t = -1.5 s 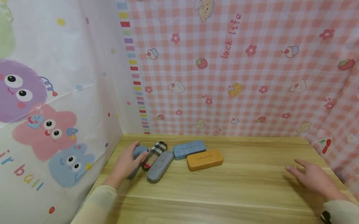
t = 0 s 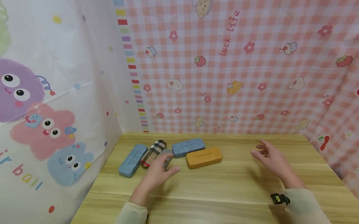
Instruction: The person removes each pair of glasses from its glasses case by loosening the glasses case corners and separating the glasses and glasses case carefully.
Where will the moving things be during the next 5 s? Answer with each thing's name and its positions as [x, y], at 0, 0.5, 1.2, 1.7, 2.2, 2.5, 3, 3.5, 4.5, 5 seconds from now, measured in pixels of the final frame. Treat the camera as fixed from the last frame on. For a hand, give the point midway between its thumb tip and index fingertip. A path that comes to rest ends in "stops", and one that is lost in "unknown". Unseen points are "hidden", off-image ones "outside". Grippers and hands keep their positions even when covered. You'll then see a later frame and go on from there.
orange glasses case: [204, 157] [204, 157] [204, 157] [205, 158] [208, 160] stops
left hand: [176, 159] [185, 161] [191, 159] [195, 159] [196, 158] stops
right hand: [250, 143] [230, 142] [211, 153] [210, 154] [214, 158] [215, 160] stops

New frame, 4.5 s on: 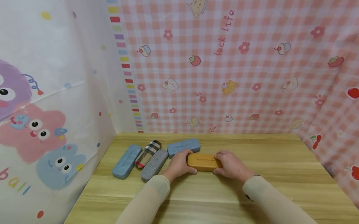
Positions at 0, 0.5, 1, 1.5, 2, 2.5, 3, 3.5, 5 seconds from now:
right hand: [212, 162] [212, 161] [212, 160] [212, 160] [212, 160] [211, 157] [211, 153] [211, 151] [211, 149]

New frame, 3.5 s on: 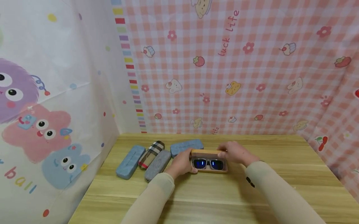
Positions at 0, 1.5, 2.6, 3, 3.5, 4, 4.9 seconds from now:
clear-framed blue-lens sunglasses: [208, 164] [208, 164] [209, 163] [209, 163] [211, 172] [208, 181] [208, 180]
right hand: [214, 151] [214, 150] [208, 159] [209, 162] [211, 172] [208, 176] [217, 149]

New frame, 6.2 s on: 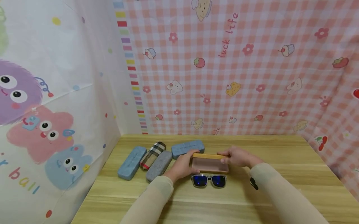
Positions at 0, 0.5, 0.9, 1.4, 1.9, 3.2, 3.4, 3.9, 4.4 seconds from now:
right hand: [216, 156] [215, 158] [215, 159] [216, 160] stops

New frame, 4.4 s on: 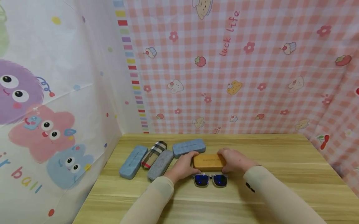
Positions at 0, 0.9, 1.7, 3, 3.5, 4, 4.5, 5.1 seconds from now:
orange glasses case: [210, 162] [239, 144] [233, 144] stops
blue glasses case: [189, 147] [189, 147] [189, 147] [189, 147] [189, 147] [190, 147] [203, 156] [208, 161]
left hand: [198, 159] [191, 162] [181, 167] [178, 161] [181, 150] [181, 149] [191, 154] [197, 158]
right hand: [217, 160] [245, 145] [239, 143] [240, 142] [241, 148] [236, 152] [225, 154] [212, 159]

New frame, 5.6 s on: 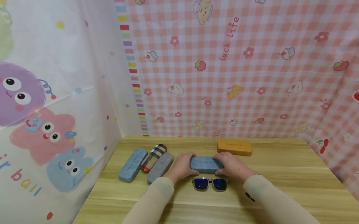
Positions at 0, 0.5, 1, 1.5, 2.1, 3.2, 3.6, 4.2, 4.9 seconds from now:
dark-lens sunglasses: hidden hidden hidden [208, 166] [208, 166] [208, 164] [207, 164] [207, 163] [211, 176]
right hand: [212, 163] [212, 162] [211, 161] [211, 158] [211, 152] [206, 160] [205, 162] [207, 164] [213, 180]

